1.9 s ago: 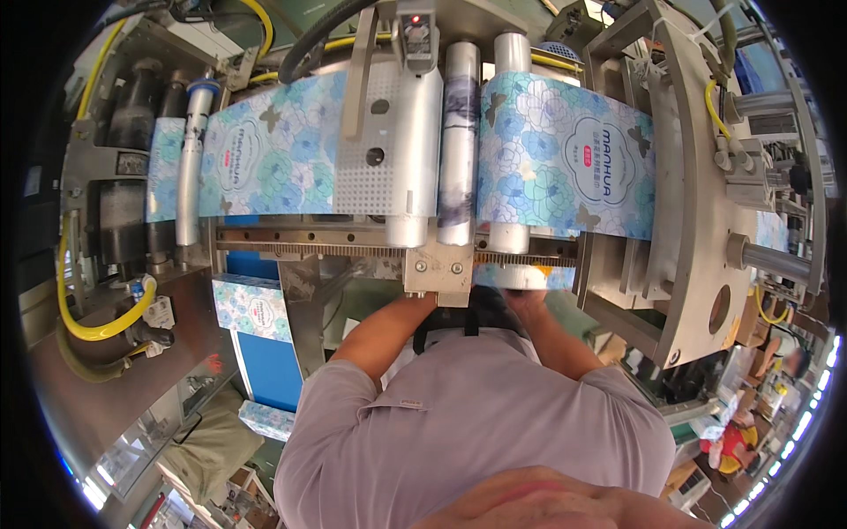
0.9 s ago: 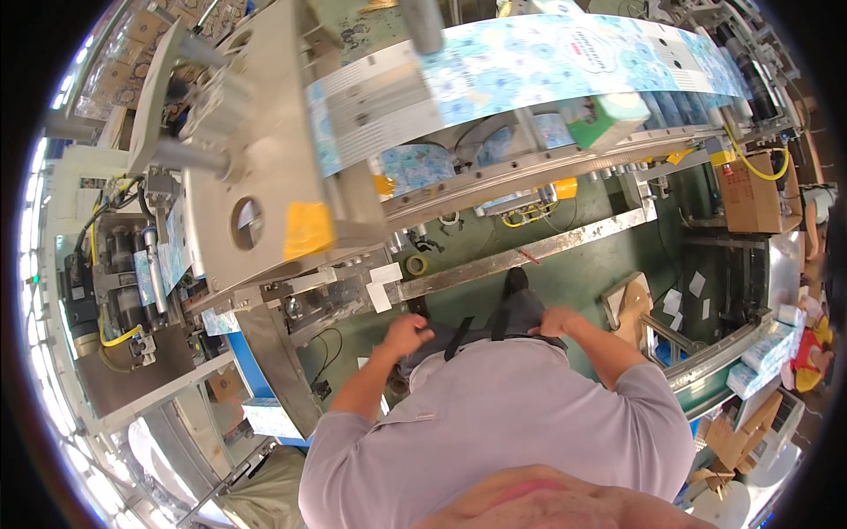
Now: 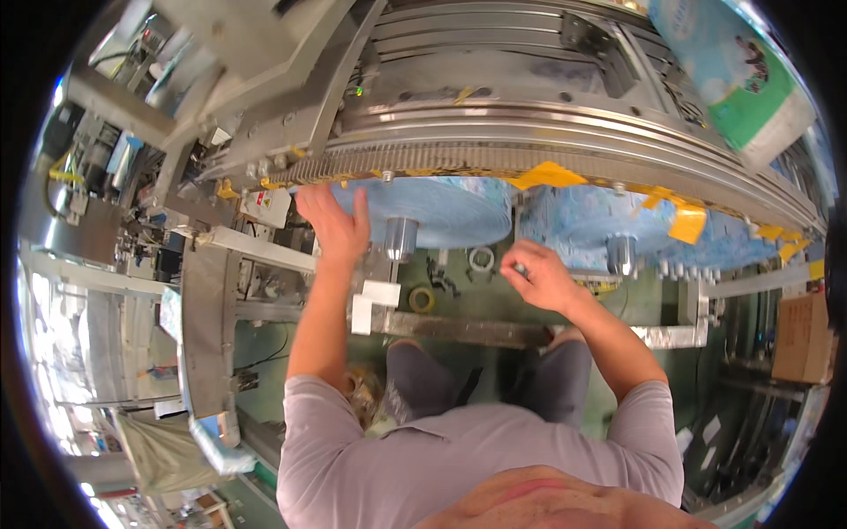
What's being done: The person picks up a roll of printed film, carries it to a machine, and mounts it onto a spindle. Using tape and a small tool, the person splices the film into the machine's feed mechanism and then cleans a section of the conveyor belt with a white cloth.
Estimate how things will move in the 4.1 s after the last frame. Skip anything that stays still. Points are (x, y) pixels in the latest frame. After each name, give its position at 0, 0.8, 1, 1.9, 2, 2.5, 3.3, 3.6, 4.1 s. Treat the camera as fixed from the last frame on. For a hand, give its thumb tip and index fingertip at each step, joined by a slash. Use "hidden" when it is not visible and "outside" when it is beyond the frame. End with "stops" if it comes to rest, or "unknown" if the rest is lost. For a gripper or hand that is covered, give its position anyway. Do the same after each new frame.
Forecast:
large roll of blue printed film: (417, 212) (411, 186) (412, 181) (413, 176) (413, 180) (410, 190) stops
piece of orange-yellow tape: hidden (388, 100) (391, 96) (516, 119) (531, 160) (507, 318) (497, 242) (408, 250) (397, 253)
crumpled length of printed film: hidden hidden hidden hidden hidden (483, 344) (433, 329) (431, 330) (428, 336)
left hand: (358, 191)/(334, 173) (390, 157)/(359, 136) (405, 161)/(377, 141) (405, 158)/(375, 136) (416, 179)/(376, 153) (492, 320)/(487, 316) (469, 371)/(465, 367) (464, 367)/(461, 362) (421, 358)/(433, 313)
right hand: (505, 273)/(510, 265) (405, 135)/(415, 119) (399, 111)/(407, 107) (527, 137)/(527, 132) (542, 189)/(536, 183) (506, 331)/(499, 323) (497, 244)/(498, 238) (401, 285)/(412, 250) (458, 300)/(462, 302)

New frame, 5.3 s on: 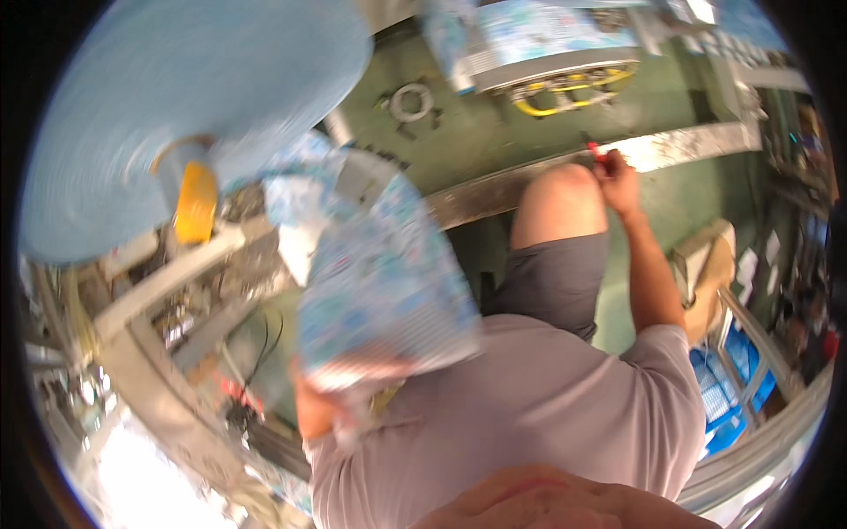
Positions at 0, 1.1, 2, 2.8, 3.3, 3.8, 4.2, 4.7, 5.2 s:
red utility knife: (594, 151) (413, 205) (444, 193) (401, 212) (381, 224) (368, 242) (367, 238) (368, 237) (374, 235)
crumpled length of printed film: (377, 284) (433, 241) (451, 250) stops
left hand: (388, 401)/(405, 342) (323, 247)/(293, 242) (428, 293)/(430, 282) (385, 244)/(365, 206) (372, 258)/(354, 216) stops
right hand: (596, 165)/(600, 162) (427, 222)/(420, 201) (452, 216)/(456, 200) (402, 223)/(408, 217) (388, 228)/(385, 221) (375, 242)/(371, 239) (378, 239)/(372, 236) (382, 242)/(370, 233) (391, 239)/(375, 231)

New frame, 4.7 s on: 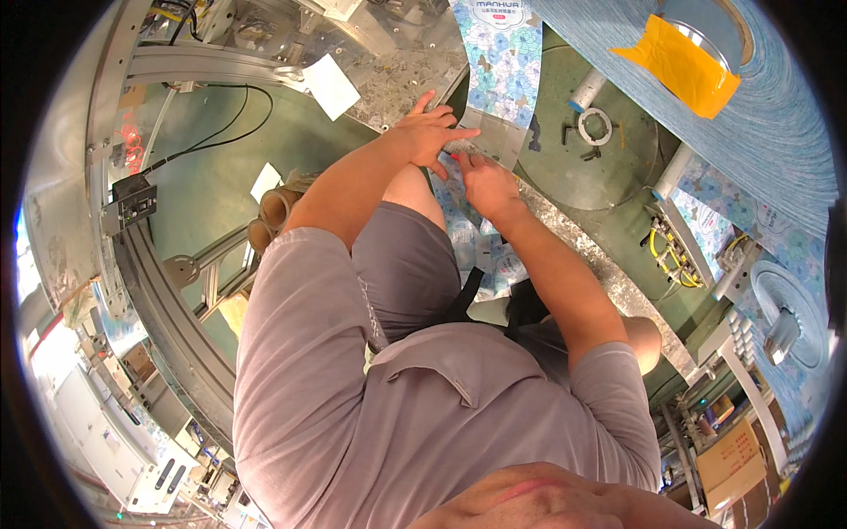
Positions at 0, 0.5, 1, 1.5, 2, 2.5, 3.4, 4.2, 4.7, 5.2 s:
red utility knife: (457, 157) (467, 163) (486, 173) (508, 186) (536, 211) (566, 237) (550, 228) stops
roll of yellowish clear tape: hidden hidden hidden hidden hidden hidden (492, 118) (498, 138) (605, 211) (605, 222)
left hand: (440, 178)/(478, 132) (438, 177)/(478, 133) (439, 176)/(477, 133) (439, 177)/(478, 132) (438, 176)/(476, 129) (440, 149)/(447, 105) (515, 145)/(510, 135) (518, 135)/(509, 125) (605, 181)/(618, 172) (588, 244)/(620, 190)
right hand: (468, 177)/(466, 158) (480, 185)/(475, 163) (501, 194)/(492, 171) (518, 204)/(508, 178) (548, 229)/(545, 207) (514, 214)/(524, 196) (561, 278)/(568, 255) (581, 282)/(590, 267) (603, 238)/(624, 207) (609, 229)/(612, 220)

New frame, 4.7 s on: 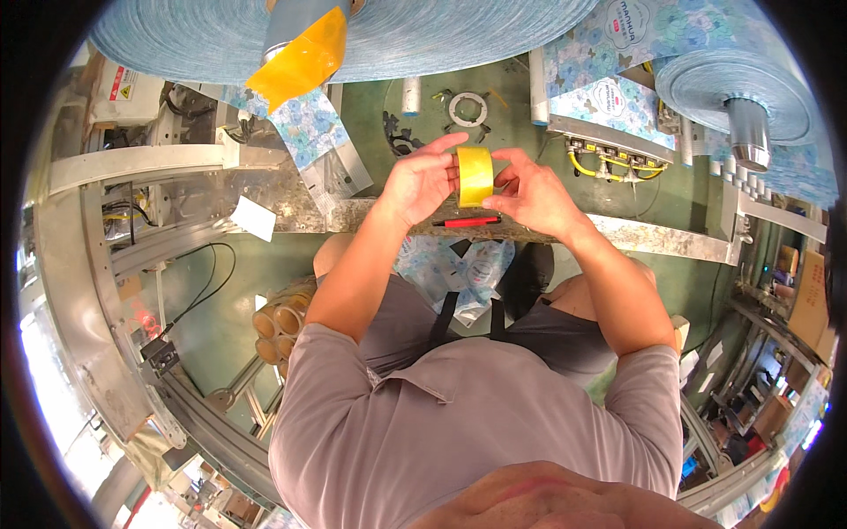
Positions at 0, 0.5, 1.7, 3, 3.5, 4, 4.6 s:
roll of yellowish clear tape: (474, 177) (481, 187) (361, 212) (280, 240) (265, 360) (255, 235) (262, 202)
strip of clear tape: hidden hidden (384, 194) (362, 194) (503, 440) (654, 373) (594, 283)
left hand: (446, 156)/(469, 137) (482, 214)/(484, 149) (376, 212)/(370, 185) (287, 243)/(282, 230) (305, 453)/(300, 448) (234, 261)/(228, 249) (294, 196)/(271, 194)
right hand: (489, 200)/(495, 160) (490, 189)/(487, 179) (394, 191)/(396, 193) (456, 142)/(449, 143) (703, 420)/(710, 399) (678, 354)/(694, 326) (611, 261)/(614, 245)

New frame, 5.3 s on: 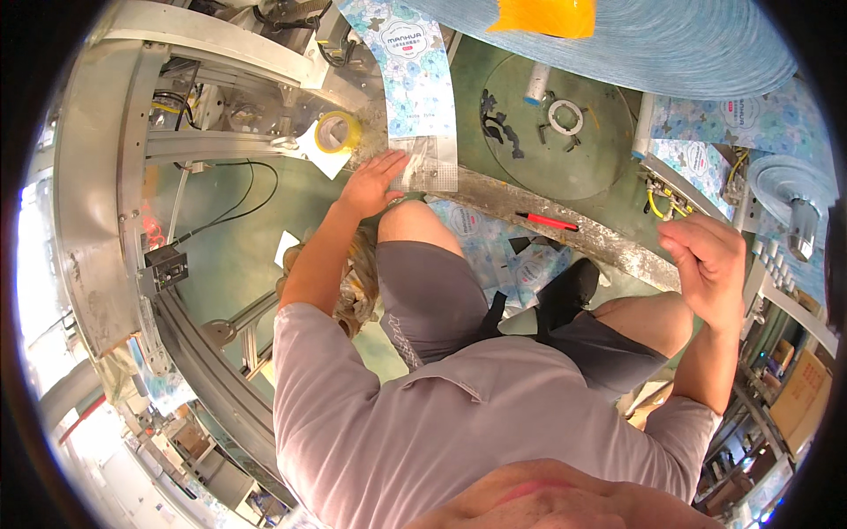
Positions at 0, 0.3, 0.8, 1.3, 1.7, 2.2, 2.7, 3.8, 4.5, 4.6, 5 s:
large roll of blue printed film: (615, 37) (615, 37) (615, 37) (615, 37) (598, 14) (596, 21) (635, 57) stops
strip of clear tape: (648, 254) (590, 216) (543, 189) (642, 111) (650, 107) (677, 106) (610, 191) (498, 160) (439, 188) stops
left hand: (398, 192)/(407, 155) (403, 179)/(409, 155) (413, 181)/(407, 154) (410, 183)/(408, 159) (414, 178)/(409, 159) (416, 176)/(413, 158) (500, 185)/(503, 124) (453, 157)/(456, 149) (403, 186)/(394, 184) stops
right hand: (666, 238)/(668, 229) (612, 199)/(612, 192) (563, 185)/(566, 181) (664, 95)/(666, 97) (705, 75)/(704, 79) (722, 76)/(729, 79) (681, 206)/(673, 193) (546, 159)/(540, 153) (472, 177)/(476, 183) (470, 178)/(475, 183) (472, 177)/(478, 177)

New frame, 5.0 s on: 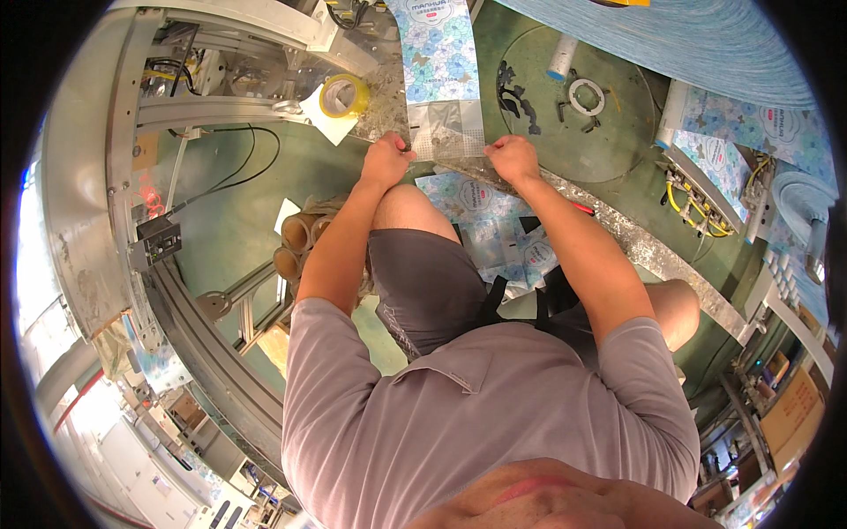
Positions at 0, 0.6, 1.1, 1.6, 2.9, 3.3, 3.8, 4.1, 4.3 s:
strip of clear tape: (450, 157) (451, 155) (495, 167) (497, 175) (500, 166) (500, 162) (498, 168) stops
left hand: (411, 154)/(398, 148) (417, 156)/(398, 145) (454, 165)/(457, 139) (449, 179)/(467, 147) (462, 161)/(465, 148) (462, 159)/(462, 146) (460, 158)/(448, 151) (459, 169)/(447, 161) (449, 174)/(448, 166)
right hand: (485, 150)/(492, 150) (490, 149)/(494, 149) (533, 152)/(536, 153) (535, 180)/(539, 176) (535, 151)/(542, 149) (536, 151)/(543, 151) (536, 150)/(542, 152) (533, 156)/(542, 157) (530, 163)/(540, 159)

